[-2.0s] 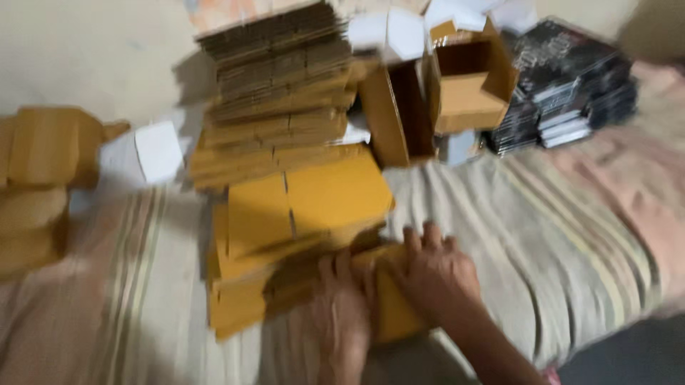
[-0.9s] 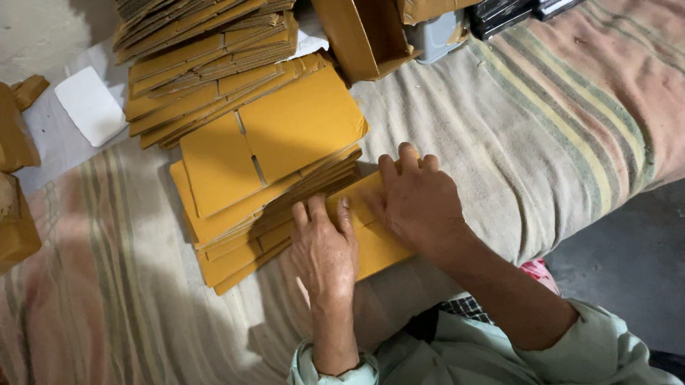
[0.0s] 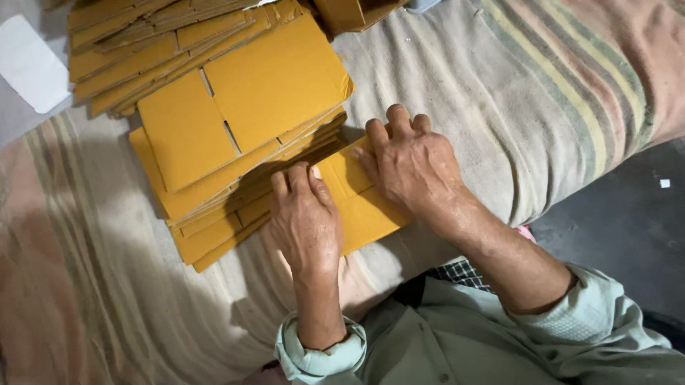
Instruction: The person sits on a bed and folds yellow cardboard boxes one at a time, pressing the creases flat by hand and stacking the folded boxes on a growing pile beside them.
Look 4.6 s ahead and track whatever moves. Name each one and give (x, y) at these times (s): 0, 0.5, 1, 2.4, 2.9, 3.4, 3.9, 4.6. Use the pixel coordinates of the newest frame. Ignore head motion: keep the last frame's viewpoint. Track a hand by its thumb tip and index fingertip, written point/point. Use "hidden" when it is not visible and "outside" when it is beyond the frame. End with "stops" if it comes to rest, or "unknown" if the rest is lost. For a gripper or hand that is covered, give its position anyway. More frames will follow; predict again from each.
yellow cardboard box: (360, 196) (364, 196) (371, 205) (359, 195) (367, 187) (366, 201) (359, 201) (372, 199)
left hand: (318, 169)/(306, 168) (323, 176)/(303, 160) (314, 195)/(295, 173) (308, 223)/(271, 195) (332, 202)/(311, 164) (339, 187)/(316, 154) (326, 186)/(298, 158) (334, 205)/(305, 164)
right hand: (361, 152)/(380, 136) (368, 154)/(371, 105) (386, 167)/(389, 120) (414, 187)/(419, 123) (334, 203)/(332, 143) (351, 182)/(348, 127) (358, 172)/(358, 120) (337, 204)/(326, 150)

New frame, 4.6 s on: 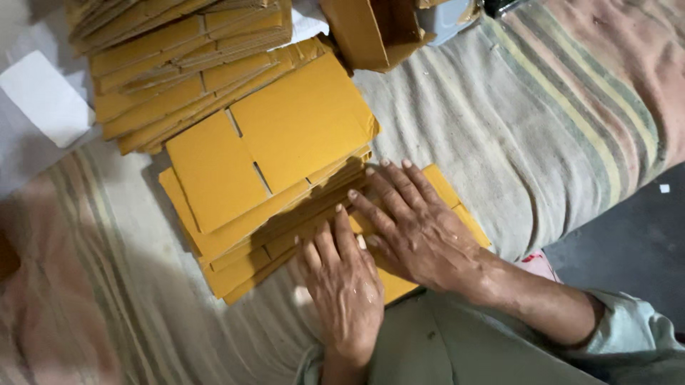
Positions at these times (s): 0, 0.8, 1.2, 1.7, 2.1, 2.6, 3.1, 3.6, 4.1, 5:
yellow cardboard box: (401, 241) (402, 241) (391, 235) (391, 229) (386, 247) (394, 245) (410, 244) (388, 192) (401, 251) (392, 241)
left hand: (363, 245)/(335, 207) (415, 299)/(366, 236) (380, 298)/(344, 242) (390, 278)/(359, 241) (364, 243)/(334, 205) (345, 237)/(315, 211) (365, 256)/(324, 223) (380, 267)/(291, 246) (401, 299)/(359, 261) (368, 261)/(337, 236)
right hand: (367, 245)/(355, 193) (412, 303)/(379, 235) (446, 247)/(427, 193) (423, 269)/(405, 220) (390, 244)/(376, 192) (425, 193)/(428, 150) (446, 194)/(446, 171) (456, 238)/(474, 142) (449, 287)/(436, 229) (418, 247)/(436, 180)

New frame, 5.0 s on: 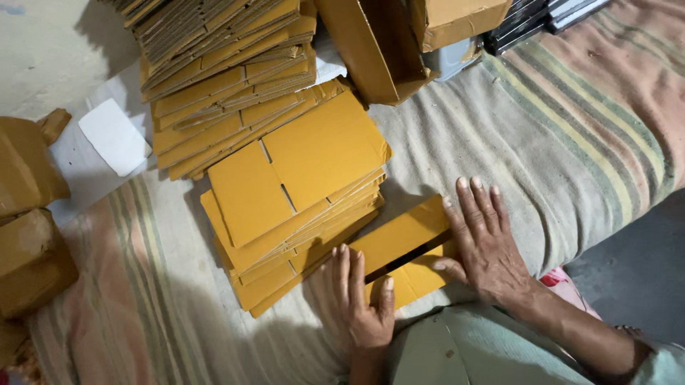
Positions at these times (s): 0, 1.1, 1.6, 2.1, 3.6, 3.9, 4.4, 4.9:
left hand: (385, 279)/(356, 254) (400, 254)/(363, 227) (388, 236)/(365, 224) (373, 237)/(363, 246) (364, 252)/(346, 241) (384, 251)/(360, 225) (419, 299)/(384, 248) (395, 285)/(378, 248)
right hand: (432, 264)/(445, 201) (380, 259)/(375, 212) (404, 230)/(409, 190) (400, 242)/(401, 207) (411, 229)/(412, 200) (404, 245)/(400, 201) (410, 303)/(391, 239) (421, 277)/(399, 232)

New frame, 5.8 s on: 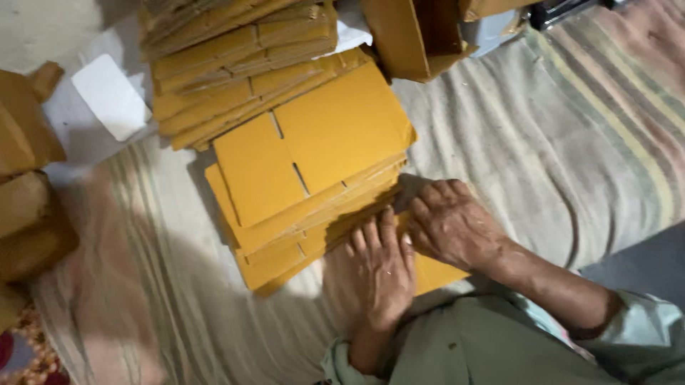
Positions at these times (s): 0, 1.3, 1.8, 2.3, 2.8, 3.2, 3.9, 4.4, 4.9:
left hand: (407, 236)/(385, 207) (408, 245)/(382, 215) (387, 246)/(366, 226) (392, 238)/(375, 223) (388, 238)/(372, 225) (400, 233)/(387, 218) (428, 295)/(387, 236) (428, 297)/(379, 240) (388, 256)/(350, 229)
right hand: (412, 235)/(417, 213) (408, 226)/(414, 209) (423, 226)/(421, 204) (423, 222)/(425, 206) (435, 214)/(436, 196) (415, 223)/(423, 200) (460, 292)/(436, 200) (453, 288)/(443, 202) (437, 230)/(446, 179)

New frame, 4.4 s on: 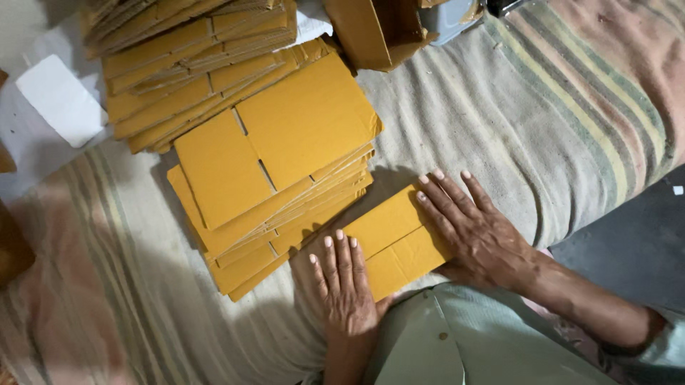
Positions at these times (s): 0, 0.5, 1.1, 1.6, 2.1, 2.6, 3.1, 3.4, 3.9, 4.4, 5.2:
left hand: (403, 288)/(351, 234) (360, 250)/(321, 225) (360, 236)/(327, 209) (353, 228)/(323, 202) (358, 228)/(348, 225) (359, 225)/(354, 229) (370, 229)/(347, 208) (353, 238)/(328, 217) (357, 241)/(331, 217) (355, 230)/(342, 221) (415, 281)/(355, 225)
right hand: (426, 277)/(411, 192) (407, 221)/(414, 169) (392, 218)/(393, 171) (391, 215)/(391, 176) (379, 216)/(384, 199) (384, 211)/(386, 195) (386, 225)/(378, 188) (404, 204)/(401, 163) (406, 209)/(406, 165) (390, 209)/(397, 195) (368, 233)/(361, 198)

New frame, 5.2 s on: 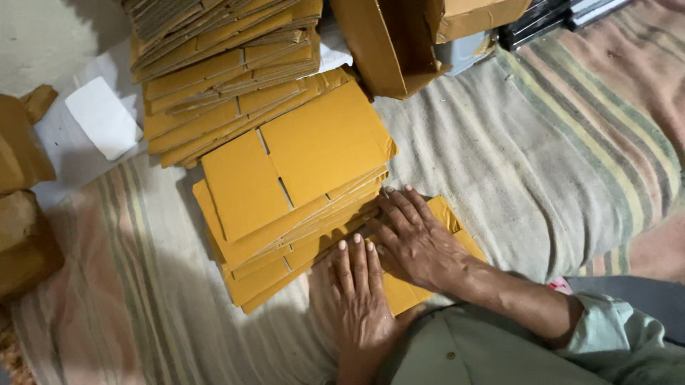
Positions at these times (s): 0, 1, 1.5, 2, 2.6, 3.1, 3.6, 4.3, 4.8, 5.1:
yellow cardboard box: (407, 260) (391, 239) (390, 238) (401, 237) (439, 251) (62, 198) (64, 176) stops
yellow cardboard box blank: (296, 159) (296, 159) (296, 159) (296, 159) (296, 159) (296, 159) (297, 161) (306, 152) (385, 230) (379, 232)
left hand: (425, 303)/(367, 244) (409, 290)/(365, 222) (389, 296)/(353, 228) (397, 295)/(365, 233) (406, 323)/(393, 276) (100, 289)/outside (268, 223)/(232, 211) (255, 205)/(208, 199) (283, 284)/(278, 244) (300, 292)/(290, 245)
right hand: (380, 253)/(374, 218) (402, 302)/(372, 214) (420, 281)/(391, 199) (428, 273)/(396, 201) (457, 231)/(459, 182) (430, 258)/(423, 197) (424, 217)/(409, 187) (404, 156)/(402, 156) (473, 211)/(461, 176) (458, 221)/(441, 190)

